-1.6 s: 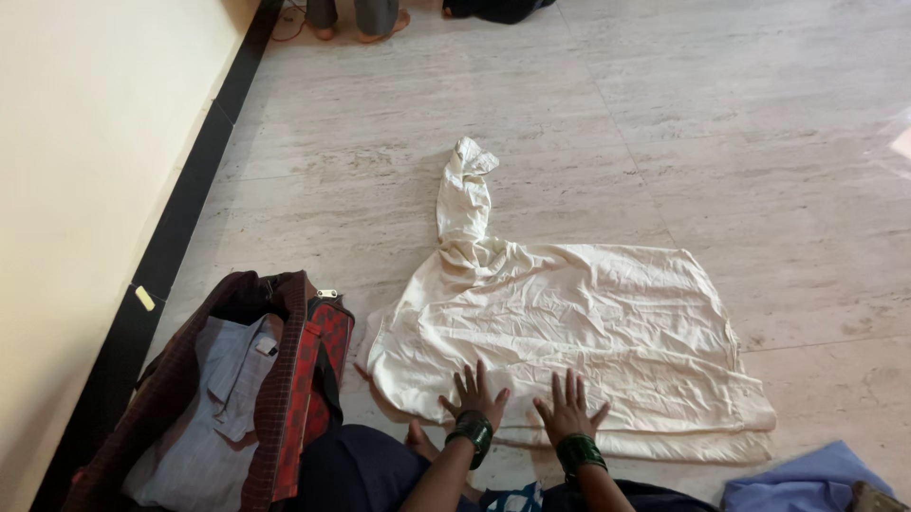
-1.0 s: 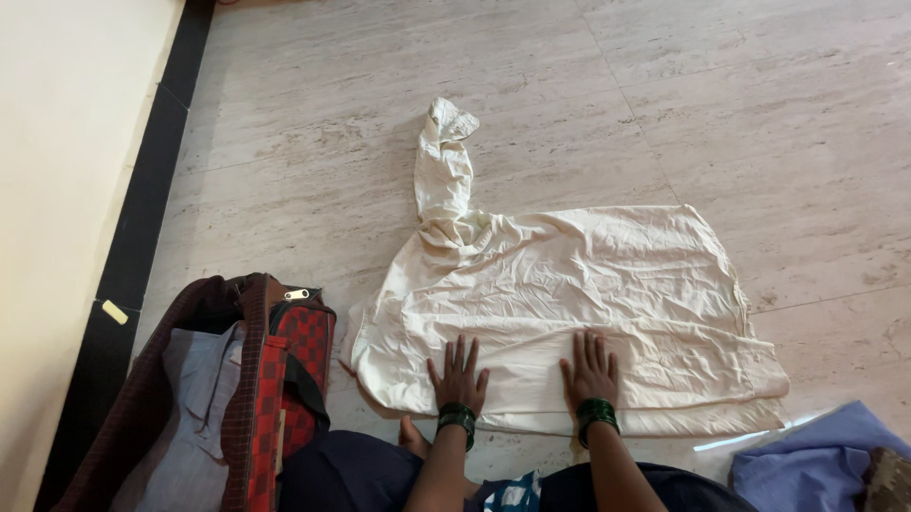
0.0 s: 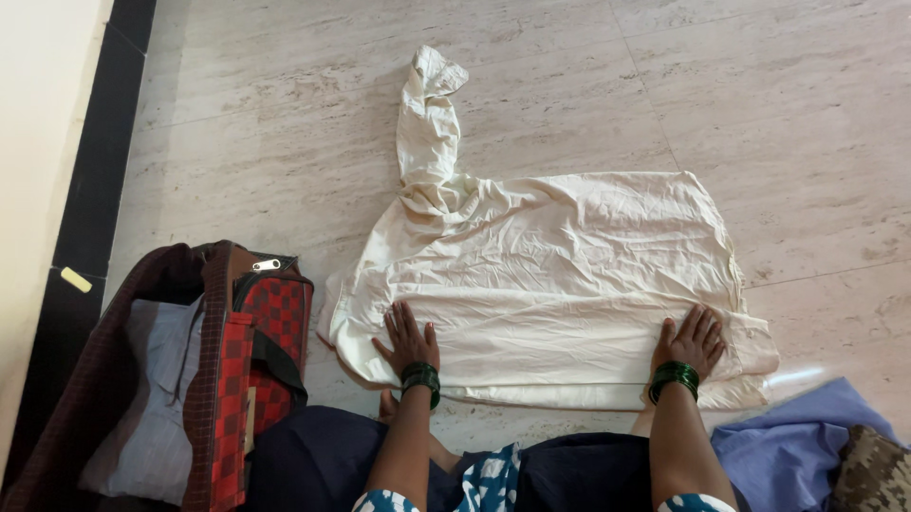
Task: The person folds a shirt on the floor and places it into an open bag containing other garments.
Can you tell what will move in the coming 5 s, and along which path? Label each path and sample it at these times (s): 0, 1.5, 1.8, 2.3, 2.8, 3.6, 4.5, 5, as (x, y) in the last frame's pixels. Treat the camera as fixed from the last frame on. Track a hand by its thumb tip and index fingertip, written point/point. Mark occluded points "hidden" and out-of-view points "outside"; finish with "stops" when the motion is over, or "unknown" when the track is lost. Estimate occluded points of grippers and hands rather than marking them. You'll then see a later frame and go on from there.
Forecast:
cream long-sleeved shirt: (548, 282) (538, 300) (546, 304) (548, 306) (548, 308) (520, 304) (558, 303) (560, 304)
left hand: (430, 322)/(403, 300) (446, 337)/(426, 311) (450, 339)/(429, 315) (452, 340)/(430, 315) (449, 341)/(430, 312) (449, 342)/(429, 317) (433, 286)/(432, 287) (403, 252)/(408, 254)
right hand: (669, 316)/(702, 300) (477, 246)/(479, 239) (423, 258)/(421, 241) (439, 233)/(438, 221) (451, 208)/(447, 208) (534, 195)/(544, 191) (738, 364)/(733, 356) (726, 354)/(727, 358)

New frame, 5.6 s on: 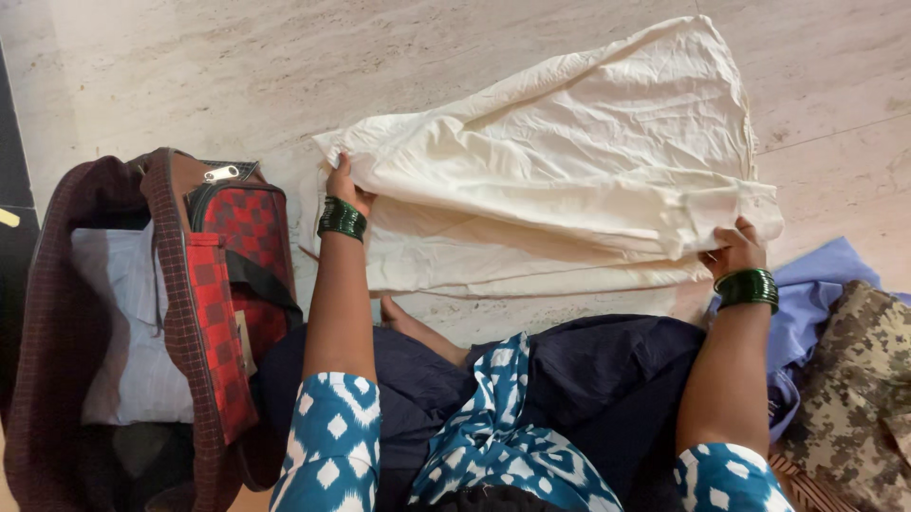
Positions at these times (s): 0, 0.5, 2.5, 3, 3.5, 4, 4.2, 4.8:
cream long-sleeved shirt: (562, 178) (566, 182) (571, 160) (559, 192) (558, 193) (542, 170) (548, 166) (550, 170)
left hand: (341, 152)/(358, 150) (357, 155)/(368, 153) (319, 135)/(341, 132) (350, 167)/(358, 166) (329, 140)/(351, 155) (302, 122)/(308, 123) (320, 104)/(334, 106) (357, 145)/(356, 144)
right hand: (717, 227)/(723, 207) (597, 160)/(608, 145) (816, 78)/(805, 75) (732, 145)/(741, 139) (710, 94)/(729, 99) (715, 108)/(729, 113) (724, 112)/(735, 119) (722, 135)/(732, 141)

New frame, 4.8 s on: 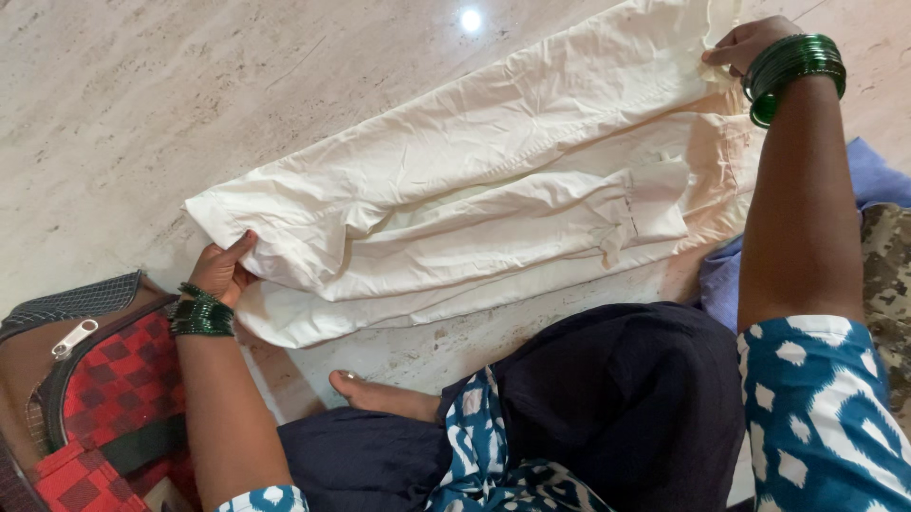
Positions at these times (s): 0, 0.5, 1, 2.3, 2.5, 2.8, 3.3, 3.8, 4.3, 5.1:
cream long-sleeved shirt: (491, 182) (495, 182) (488, 190) (497, 219) (485, 220) (466, 234) (483, 214) (485, 190) (501, 198) (497, 193)
left hand: (253, 237)/(257, 227) (242, 237)/(245, 224) (256, 235)/(254, 224) (267, 246)/(249, 250) (288, 257)/(287, 238) (288, 264)/(277, 235) (282, 249)/(271, 248) (275, 230)/(259, 237) (425, 192)/(381, 156) (320, 192)/(263, 164)
right hand: (700, 60)/(717, 59) outside/(773, 2) (709, 89)/(740, 68) (695, 197)/(715, 171) (732, 204)/(716, 190) (761, 222)/(757, 194) (884, 18)/outside (731, 48)/(736, 37) (444, 192)/(447, 136) (593, 85)/(625, 28)

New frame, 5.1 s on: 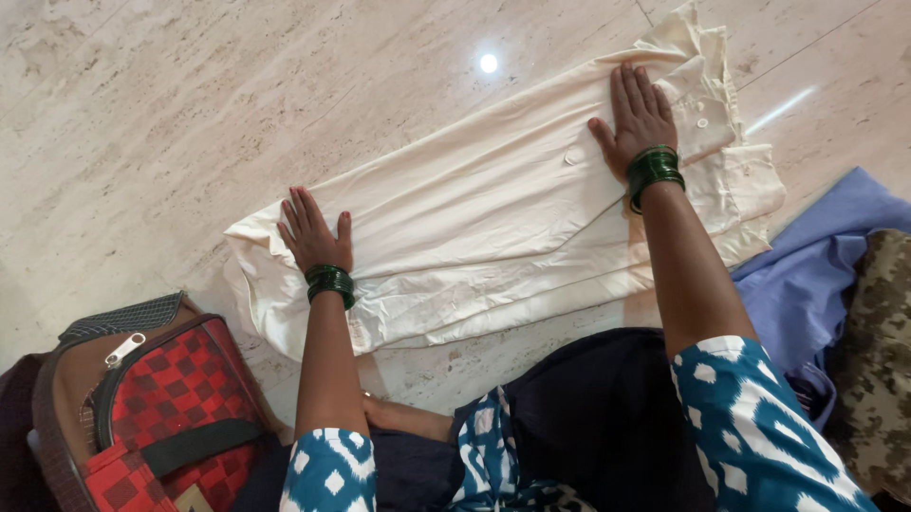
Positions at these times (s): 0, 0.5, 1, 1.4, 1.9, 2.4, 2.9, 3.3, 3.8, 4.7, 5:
cream long-sleeved shirt: (505, 210) (474, 197) stops
left hand: (346, 213)/(298, 188) (443, 267)/(416, 240) (408, 250)/(388, 218) (378, 239)/(361, 205) (372, 237)/(355, 204) (368, 239)/(352, 205) (360, 240)/(344, 205) (349, 256)/(326, 226) (464, 233)/(433, 201) (489, 242)/(470, 206) (487, 245)/(470, 208)
right hand: (592, 118)/(620, 69) (451, 262)/(456, 223) (444, 253)/(450, 208) (438, 249)/(445, 203) (554, 203)/(579, 160) (561, 204)/(583, 162) (502, 221)/(517, 179) (543, 220)/(557, 175) (510, 232)/(517, 187) (504, 150)/(521, 99) (580, 113)/(603, 62)

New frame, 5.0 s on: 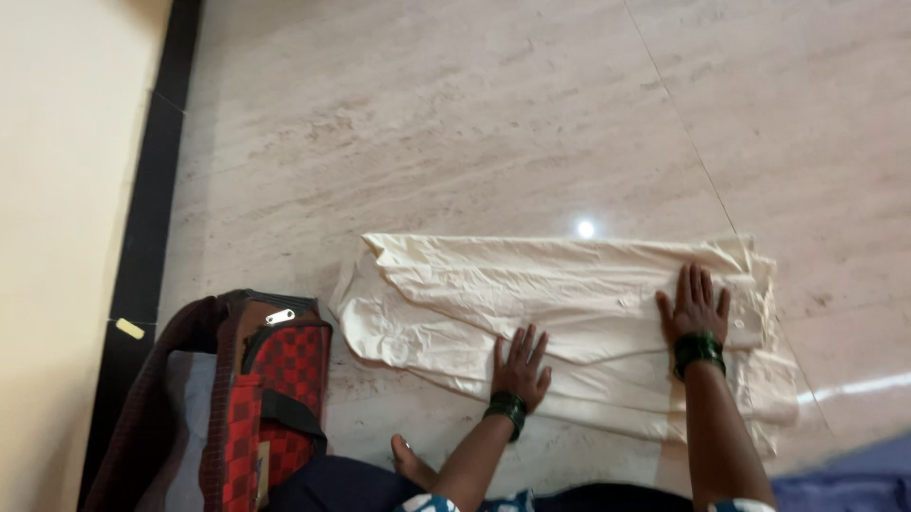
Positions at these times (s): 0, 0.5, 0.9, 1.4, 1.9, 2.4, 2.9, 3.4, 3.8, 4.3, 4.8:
cream long-sleeved shirt: (569, 327) (569, 327) (569, 327) (569, 327) (569, 327) (548, 314) (560, 310) (543, 311) (543, 313) (546, 312) (535, 316)
left hand: (547, 367)/(544, 329) (535, 374)/(532, 337) (534, 375)/(533, 339) (538, 371)/(536, 335) (538, 362)/(533, 329) (432, 261)/(421, 269) (432, 251)/(423, 246) (412, 264)/(400, 243) (401, 258)/(402, 240) (428, 242)/(395, 225) (456, 308)/(432, 281)
right hand: (656, 288)/(684, 259) (745, 285)/(783, 275) (585, 308)/(609, 276) (647, 305)/(678, 280) (546, 340)/(564, 312) (561, 345)/(580, 319) (564, 348)/(579, 321) stops

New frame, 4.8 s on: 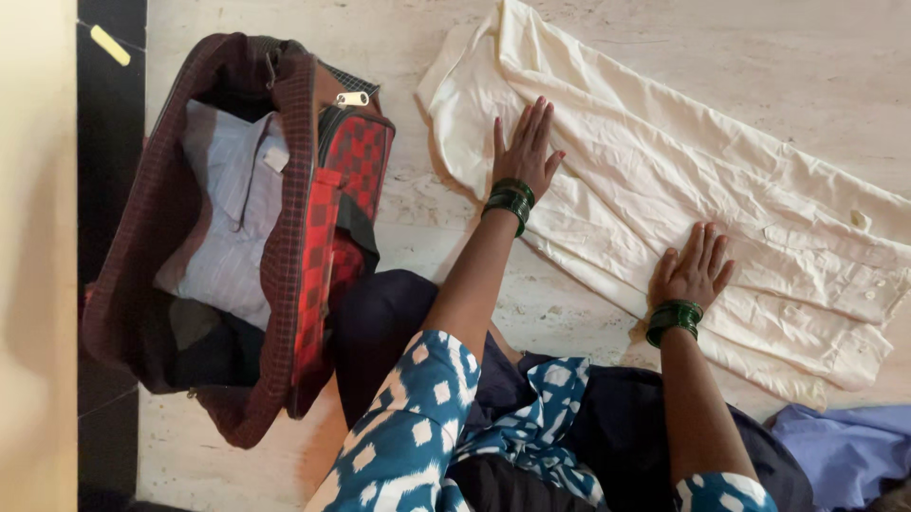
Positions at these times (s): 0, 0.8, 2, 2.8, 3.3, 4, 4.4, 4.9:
cream long-sleeved shirt: (655, 196) (669, 215) (682, 224) (641, 195) (685, 222) (655, 202) (698, 211) (674, 176)
left hand: (557, 152)/(543, 105) (449, 190)/(464, 175) (608, 265)/(636, 229) (616, 238)/(636, 207) (801, 321)/(874, 261) (776, 286)/(803, 258) (793, 275)/(824, 259) (684, 235)/(708, 218)
right hand: (672, 250)/(701, 224) (656, 278)/(692, 251) (687, 293)/(732, 278) (796, 334)/(814, 336) (798, 348)/(818, 343) (778, 312)/(787, 298) (792, 300)/(839, 268) (769, 306)/(793, 244)

